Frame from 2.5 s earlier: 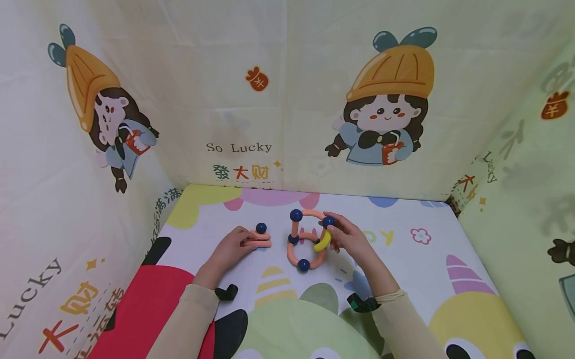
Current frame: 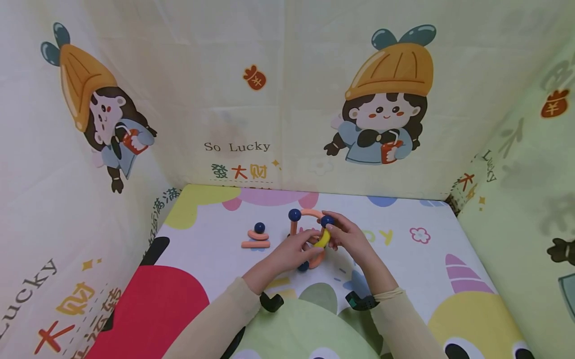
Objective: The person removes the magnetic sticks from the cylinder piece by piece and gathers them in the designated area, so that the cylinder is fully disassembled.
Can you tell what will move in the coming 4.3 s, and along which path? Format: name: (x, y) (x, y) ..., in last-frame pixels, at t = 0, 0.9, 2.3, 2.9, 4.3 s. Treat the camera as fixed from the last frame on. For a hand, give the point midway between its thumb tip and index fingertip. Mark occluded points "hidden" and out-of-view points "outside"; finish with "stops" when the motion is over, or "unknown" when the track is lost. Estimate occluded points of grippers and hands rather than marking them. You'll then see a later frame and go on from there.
yellow curved magnetic stick: (323, 240) (323, 244) (265, 252) (256, 255) (257, 252)
left hand: (325, 244) (325, 244) (263, 253) (253, 258) (297, 214)

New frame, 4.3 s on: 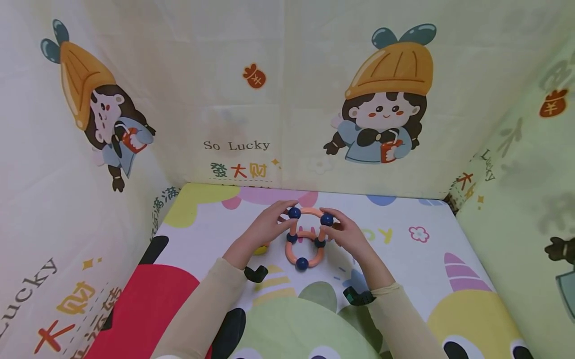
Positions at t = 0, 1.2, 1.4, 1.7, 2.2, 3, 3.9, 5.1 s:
dark blue magnetic ball: (295, 212) (295, 213) (295, 213) (296, 213) (295, 213) (293, 211) (263, 206) (251, 222)
left hand: (297, 213) (299, 214) (300, 214) (299, 214) (299, 214) (298, 213) (264, 208) (252, 222)

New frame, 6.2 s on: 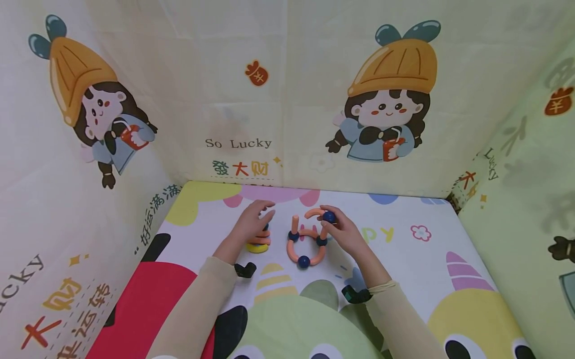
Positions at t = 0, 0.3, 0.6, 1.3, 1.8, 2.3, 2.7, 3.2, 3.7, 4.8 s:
pink straight magnetic stick: (295, 224) (295, 224) (295, 224) (295, 224) (294, 224) (293, 222) (293, 218) (289, 218) (278, 216) (242, 225)
left hand: (274, 210) (289, 222) (298, 232) (298, 232) (297, 232) (295, 232) (294, 230) (292, 229) (277, 217) (244, 223)

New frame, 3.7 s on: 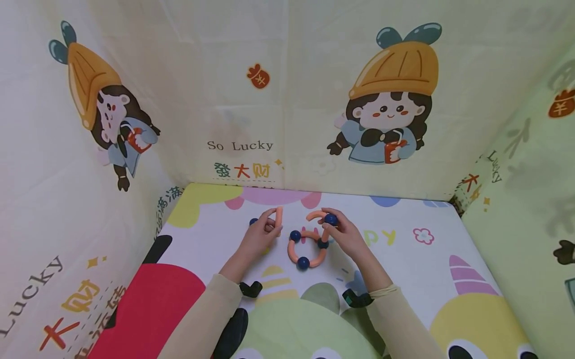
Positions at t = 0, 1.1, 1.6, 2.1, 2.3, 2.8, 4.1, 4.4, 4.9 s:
pink straight magnetic stick: (279, 217) (243, 227) (244, 228) (245, 229) (245, 229) hidden (244, 229) stops
left hand: (278, 219) (246, 224) (246, 226) (247, 225) (247, 225) (255, 217) (311, 218) (310, 218) (305, 214)

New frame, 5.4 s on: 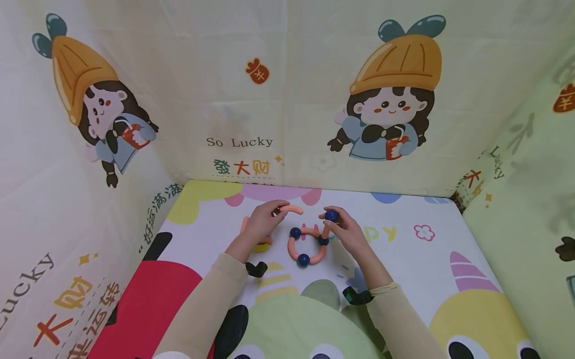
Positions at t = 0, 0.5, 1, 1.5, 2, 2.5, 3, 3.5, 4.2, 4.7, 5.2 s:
pink curved magnetic stick: (291, 208) (271, 206) (262, 210) (261, 213) stops
dark blue magnetic ball: (332, 215) (332, 215) (332, 215) (332, 215) (332, 215) (332, 215) (329, 216) (330, 215) (334, 212) (347, 213) (362, 219)
left hand: (289, 208) (267, 206) (259, 210) (257, 211) (256, 210) (276, 222) (303, 255) (303, 261) stops
right hand: (325, 216) (324, 216) (323, 215) (323, 216) (323, 215) (324, 215) (323, 215) (323, 213) (327, 209) (344, 213) (360, 219)

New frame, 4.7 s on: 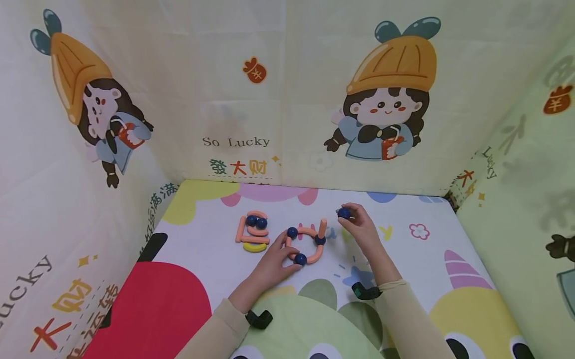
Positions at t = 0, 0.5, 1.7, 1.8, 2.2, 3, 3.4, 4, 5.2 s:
dark blue magnetic ball: (344, 212) (358, 218) (359, 223) stops
pink straight magnetic stick: (323, 228) (323, 228) (323, 228) (323, 228) (323, 228) (323, 229) (323, 229) (323, 228) (348, 222)
right hand: (341, 213) (356, 218) (359, 223) (359, 223) (360, 219) (323, 228) (320, 229) (320, 230) (349, 221)

